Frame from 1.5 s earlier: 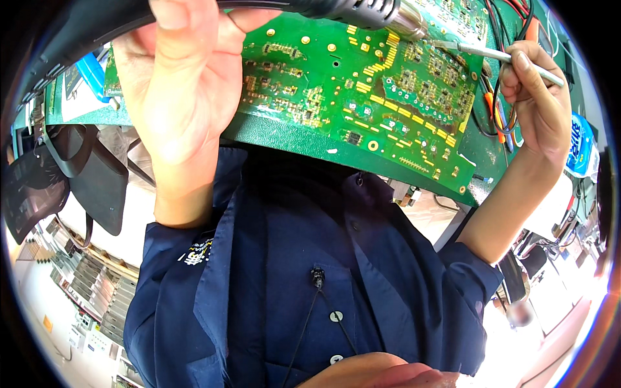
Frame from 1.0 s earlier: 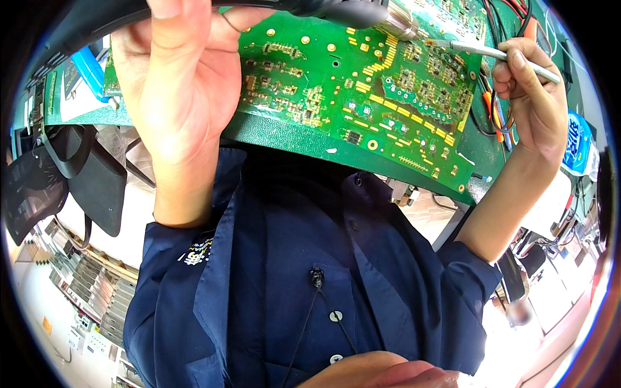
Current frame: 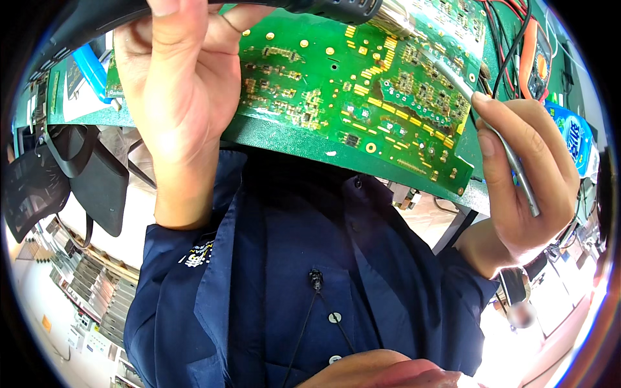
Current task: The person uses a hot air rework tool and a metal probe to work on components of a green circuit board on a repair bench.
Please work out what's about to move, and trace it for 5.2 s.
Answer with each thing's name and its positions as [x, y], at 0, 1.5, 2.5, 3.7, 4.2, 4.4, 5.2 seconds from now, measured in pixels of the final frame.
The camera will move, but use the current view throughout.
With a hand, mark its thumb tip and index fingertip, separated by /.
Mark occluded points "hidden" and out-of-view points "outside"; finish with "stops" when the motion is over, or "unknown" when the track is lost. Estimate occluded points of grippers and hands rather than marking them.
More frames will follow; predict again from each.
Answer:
black hot air rework gun: [267, 3] [287, 9] [254, 1] [312, 3] [290, 3] stops
silver metal probe: [487, 116] [467, 126] [492, 37] [519, 92] [432, 118] [420, 111] [445, 2]
right hand: [490, 125]/[488, 95] [465, 117]/[468, 87] [515, 28]/[492, 28] [520, 86]/[507, 58] [433, 123]/[418, 89] [429, 125]/[408, 80] outside

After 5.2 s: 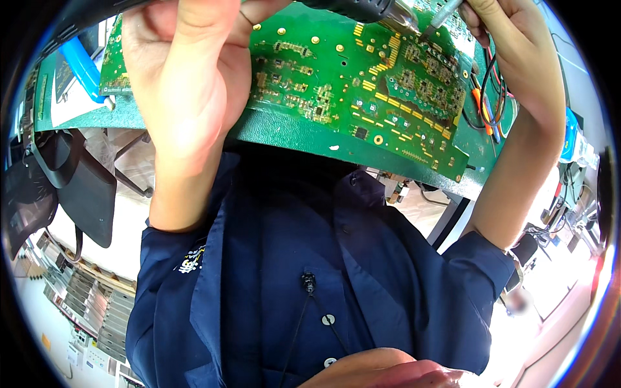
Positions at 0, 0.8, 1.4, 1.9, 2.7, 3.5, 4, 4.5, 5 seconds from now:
black hot air rework gun: [315, 3] [317, 0] [296, 1] outside outside outside outside [293, 2] [283, 1]
silver metal probe: [448, 10] [437, 13] [454, 15] [484, 131] [509, 120] [489, 23] [460, 14] [458, 15] [444, 11]
right hand: outside outside outside [468, 113]/[476, 92] [497, 96]/[501, 74] [497, 6]/[476, 16] outside/[457, 2] outside/[454, 0] outside

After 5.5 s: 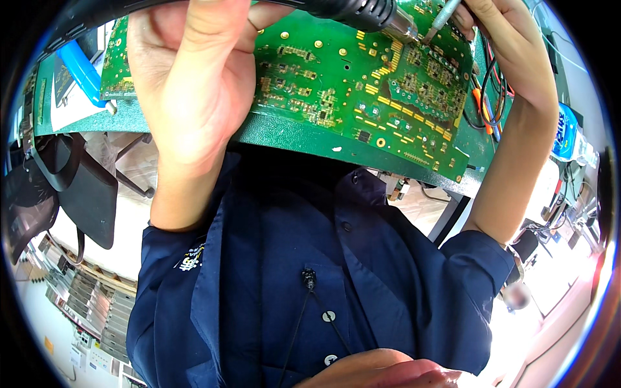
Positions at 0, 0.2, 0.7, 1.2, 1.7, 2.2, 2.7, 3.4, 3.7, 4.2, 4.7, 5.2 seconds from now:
black hot air rework gun: [286, 3] [284, 4] [279, 6] [279, 1] outside outside outside outside outside outside outside outside
silver metal probe: [447, 11] [446, 10] [441, 11] [512, 60] [501, 93] [496, 48] [487, 41] [490, 35] [485, 33] [529, 68] [475, 111] [453, 118]
right hand: outside outside outside [505, 55]/[490, 36] [501, 100]/[493, 62] [524, 50]/[496, 33] [507, 37]/[488, 32] [510, 27]/[490, 25] [504, 24]/[484, 23] [564, 84]/[545, 55] [479, 131]/[477, 102] [457, 155]/[447, 115]

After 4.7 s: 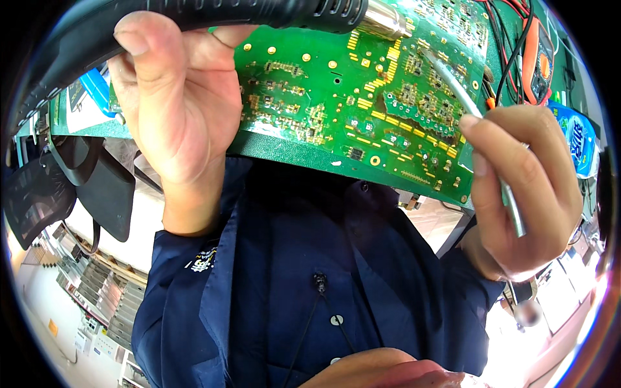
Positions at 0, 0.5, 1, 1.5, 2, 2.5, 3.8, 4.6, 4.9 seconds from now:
black hot air rework gun: [233, 11] [240, 14] [241, 12] [228, 18] [239, 14] [241, 11] [244, 18] [239, 16] [239, 13]
silver metal probe: [480, 126] [457, 133] [455, 129] [423, 117] [508, 101] [502, 42] [492, 39] [491, 37] [515, 78]
right hand: [485, 147]/[481, 117] [462, 172]/[448, 131] [455, 171]/[448, 125] [424, 158]/[406, 114] [523, 124]/[505, 80] [536, 46]/[501, 29] [520, 36]/[484, 26] [512, 29]/[483, 25] [516, 69]/[502, 54]

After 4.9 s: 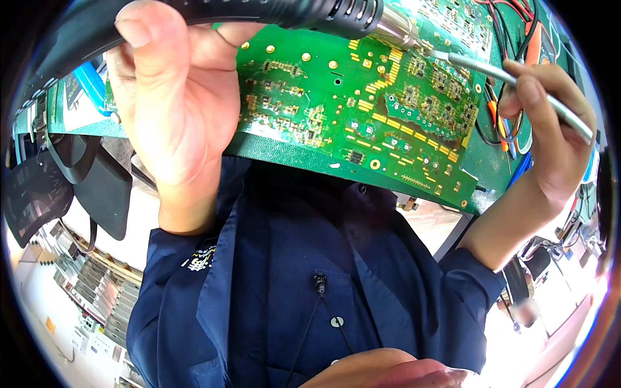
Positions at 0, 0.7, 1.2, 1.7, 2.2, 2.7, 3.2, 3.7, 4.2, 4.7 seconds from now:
silver metal probe: [519, 84] [528, 85] [505, 38] [480, 17] [461, 14] [479, 20] [474, 13] [451, 11] [441, 12] [529, 51]
right hand: [521, 75]/[507, 60] [543, 89]/[519, 59] [530, 37]/[497, 21] outside/[479, 3] outside outside/[469, 2] outside outside outside [542, 54]/[511, 21]

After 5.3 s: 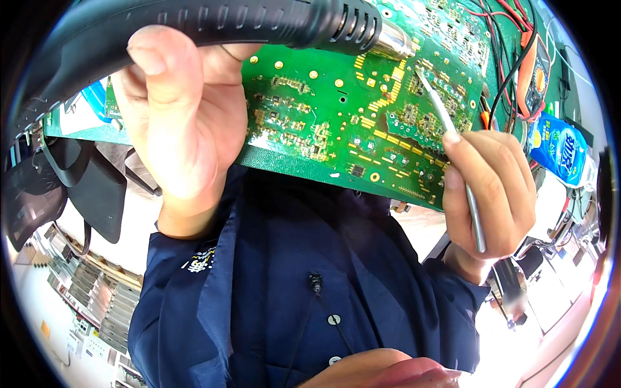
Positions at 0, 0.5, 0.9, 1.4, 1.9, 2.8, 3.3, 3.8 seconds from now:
silver metal probe: [458, 150] [437, 141] [457, 146] [527, 95] [487, 49] [495, 51] [493, 49] [500, 47]
left hand: [129, 64]/[178, 2] [121, 79]/[161, 13] outside [94, 86]/outside [118, 74]/[141, 25] [132, 74]/[144, 47] [89, 80]/outside [105, 95]/outside
right hand: [451, 155]/[455, 131] [438, 162]/[429, 131] [454, 163]/[447, 129] [545, 104]/[530, 68] [517, 35]/[498, 33] [526, 43]/[499, 37] [531, 37]/[505, 31] [531, 37]/[504, 31]

